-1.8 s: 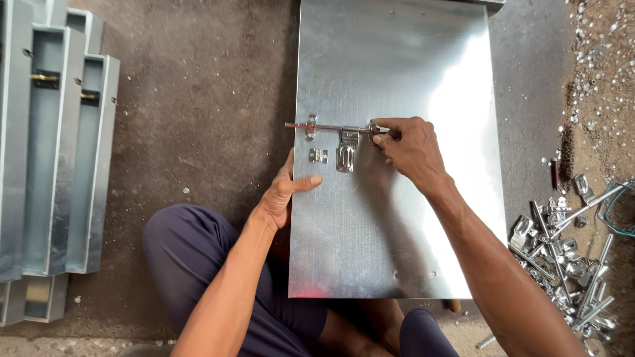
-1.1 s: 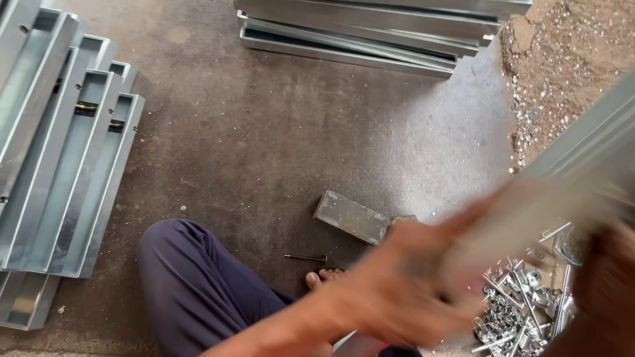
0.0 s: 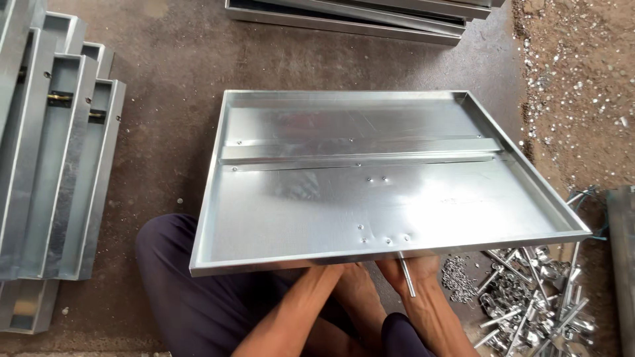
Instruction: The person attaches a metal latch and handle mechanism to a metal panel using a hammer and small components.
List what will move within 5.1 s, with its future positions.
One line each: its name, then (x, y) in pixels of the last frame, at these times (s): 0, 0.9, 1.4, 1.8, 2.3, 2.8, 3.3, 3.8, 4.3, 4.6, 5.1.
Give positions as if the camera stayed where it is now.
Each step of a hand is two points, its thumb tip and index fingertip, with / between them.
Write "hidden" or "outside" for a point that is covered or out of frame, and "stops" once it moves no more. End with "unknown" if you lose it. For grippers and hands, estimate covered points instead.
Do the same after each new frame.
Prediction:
steel panel with fitted latch: (372, 178) (367, 106) (355, 138) (359, 145) (364, 142) (361, 141) (367, 136) (379, 152) (401, 140) (393, 144) (410, 137)
wooden-handled hammer: hidden (422, 199) (434, 262) (446, 315) (427, 202) (414, 193) (564, 278) (484, 196) (513, 191) (491, 189) (439, 192)
left hand: (349, 227)/(355, 224) (337, 120)/(348, 119) (346, 187)/(355, 190) (347, 191)/(355, 195) (347, 189)/(355, 194) (348, 188)/(356, 193) (348, 188)/(355, 192) (366, 203)/(374, 209) (394, 221)/(388, 223) (404, 264)/(422, 217) (368, 229)/(414, 191)
right hand: (417, 227)/(400, 223) (368, 183)/(379, 174) (430, 272)/(446, 267) (463, 349)/(466, 349) (435, 250)/(425, 259) (426, 237)/(421, 260) (504, 276)/(476, 260) (466, 239)/(479, 246) (476, 234)/(488, 232) (466, 236)/(481, 229) (445, 238)/(436, 256)

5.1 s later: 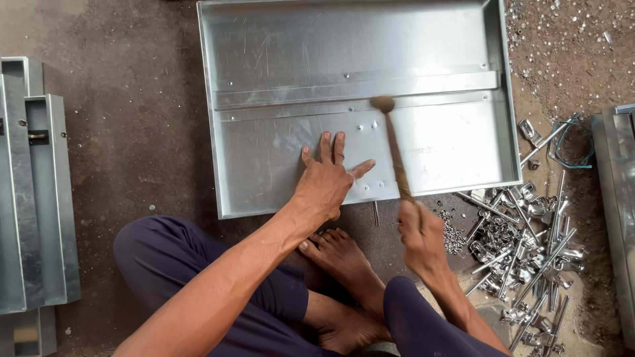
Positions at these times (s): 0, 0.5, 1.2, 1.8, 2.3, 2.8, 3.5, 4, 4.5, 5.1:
steel panel with fitted latch: (359, 102) (362, 102) (355, 105) (570, 126) outside outside outside outside stops
wooden-handled hammer: (397, 159) (550, 206) (404, 259) (384, 208) stops
left hand: (332, 209)/(372, 160) (332, 206)/(372, 158) (325, 202)/(360, 159) (603, 153)/outside outside (552, 207)/(559, 196) (510, 195)/(521, 183) (446, 148)/(448, 136) (305, 121)/(307, 113) (239, 129)/(243, 109)
right hand: (409, 206)/(404, 225) (421, 205)/(415, 222) (420, 290)/(424, 293) outside outside outside outside outside outside outside

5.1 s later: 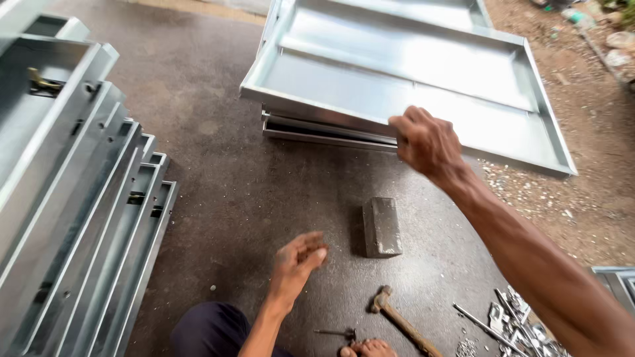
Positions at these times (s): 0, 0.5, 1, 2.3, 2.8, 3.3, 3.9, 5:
plain steel panel: (407, 84) (421, 111) (405, 221) (385, 210) (408, 225) stops
left hand: (325, 251)/(322, 234) (355, 222)/(351, 209) (358, 251)/(367, 248) (326, 277)/(320, 259) (362, 319)/(357, 302) (487, 324)/(477, 321) (488, 323)/(484, 337) (450, 332)/(447, 321)
right hand: (404, 115)/(401, 125) (358, 317)/(359, 313) (378, 312)/(374, 317) (443, 285)/(442, 296) (527, 316)/(532, 315) (504, 332)/(502, 330) (552, 301)/(553, 295) (469, 352)/(454, 333)

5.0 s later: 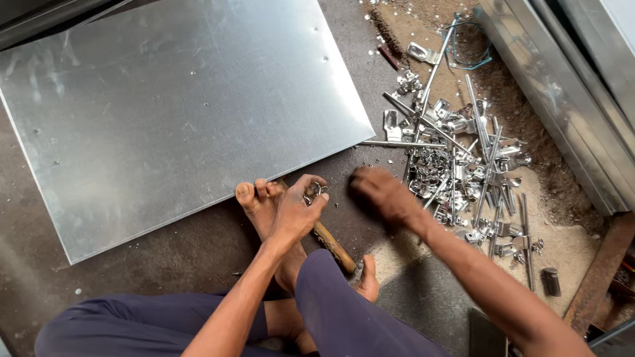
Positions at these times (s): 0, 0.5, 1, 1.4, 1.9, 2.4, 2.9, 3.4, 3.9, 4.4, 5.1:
wooden-handled hammer: (330, 243) (330, 243) (370, 220) (394, 223) (396, 225) (378, 244) (369, 243) (377, 250) (368, 247) stops
latch bolt rod with handle: (399, 143) (399, 143) (399, 143) (399, 143) (399, 143) (399, 143) (399, 143) (399, 143) (399, 143) (391, 155) (391, 175)
small latch guide bracket: (314, 191) (327, 188) (332, 186) (334, 188) (336, 189) (329, 201) (329, 201) (329, 201) (329, 201) (305, 191) (282, 183)
small latch guide bracket: hidden hidden hidden hidden hidden (331, 218) (308, 218) (308, 218) (308, 218) (292, 207) (278, 196)
left hand: (326, 195)/(323, 184) (336, 195)/(331, 177) (331, 178)/(334, 182) (335, 188)/(325, 189) (333, 187)/(328, 189) (343, 225)/(332, 201) (357, 286)/(353, 252) (323, 266)/(325, 233) (318, 263)/(325, 233) (324, 217)/(352, 195) (257, 174)/(280, 173)
right hand: (376, 189)/(354, 182) (363, 201)/(359, 190) (403, 247)/(403, 233) (408, 255)/(410, 262) (409, 257)/(411, 266) (397, 278)/(407, 266) (387, 272)/(393, 255) (400, 288)/(405, 270) (403, 148)/(403, 140) (379, 138)/(397, 132) (395, 151)/(399, 149)

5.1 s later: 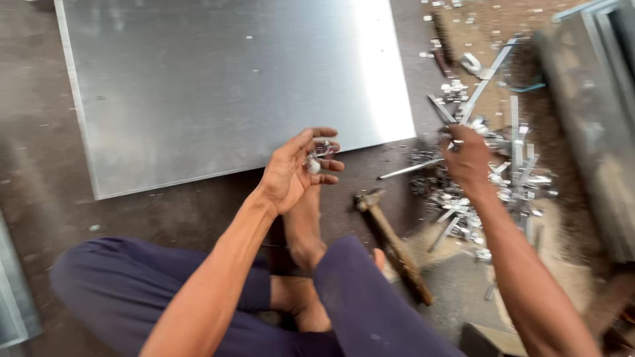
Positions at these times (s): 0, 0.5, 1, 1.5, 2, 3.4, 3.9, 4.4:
plain steel panel: (238, 74) (238, 74) (238, 74) (209, 84) (177, 89) stops
latch bolt rod with handle: (427, 165) (407, 166) (421, 169) (379, 136) (228, 120) (245, 227) (252, 232) (256, 122)
small latch guide bracket: (319, 151) (340, 194) (245, 146) (245, 146) (225, 155) (277, 248) (271, 247) (281, 105)
small latch guide bracket: (314, 164) (340, 194) (264, 144) (264, 144) (264, 144) (264, 160) (256, 171) (271, 141)
small metal latch catch: (323, 148) (267, 137) (214, 126) (214, 126) (214, 126) (214, 126) (214, 126) (222, 141)
left hand: (306, 138)/(329, 142) (352, 173)/(357, 178) (214, 113)/(184, 91) (70, 133)/(74, 174) (182, 166)/(186, 145) (232, 155)/(219, 145) (221, 163)/(214, 154) (221, 131)/(216, 129)
right hand: (438, 141)/(441, 140) (374, 180)/(380, 171) (429, 177)/(445, 191) (421, 159)/(423, 151) (287, 151)/(288, 150) (274, 219)/(283, 232) (274, 218)/(284, 235) (283, 139)/(272, 136)

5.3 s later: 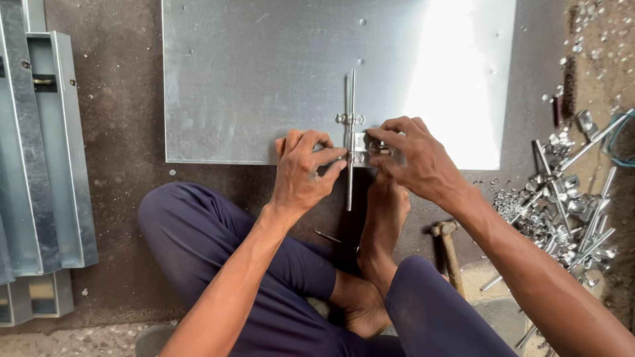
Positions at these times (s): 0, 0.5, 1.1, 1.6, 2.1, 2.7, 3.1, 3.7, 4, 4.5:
plain steel panel: (337, 69) (337, 69) (337, 69) (337, 69) (338, 64) (328, 81) stops
small latch guide bracket: (350, 119) (351, 116) (345, 94) stops
dark red marker pen: (557, 111) (557, 111) (557, 111) (557, 111) (557, 111) (560, 106) (531, 105) (356, 161) (352, 160) (342, 160)
left hand: (344, 166)/(344, 154) (347, 134)/(339, 124) (358, 101)/(335, 78) (353, 122)/(338, 121) (352, 247)/(352, 233) (317, 159)/(312, 133) (346, 151)/(343, 64) (341, 149)/(338, 71) stops
right hand: (371, 163)/(370, 135) (379, 157)/(369, 133) (403, 171)/(409, 151) (483, 246)/(486, 240) (446, 170)/(465, 149) (558, 117)/(562, 116) (527, 109)/(528, 99) (354, 164)/(352, 154) (354, 166)/(354, 153) (342, 166)/(340, 154)

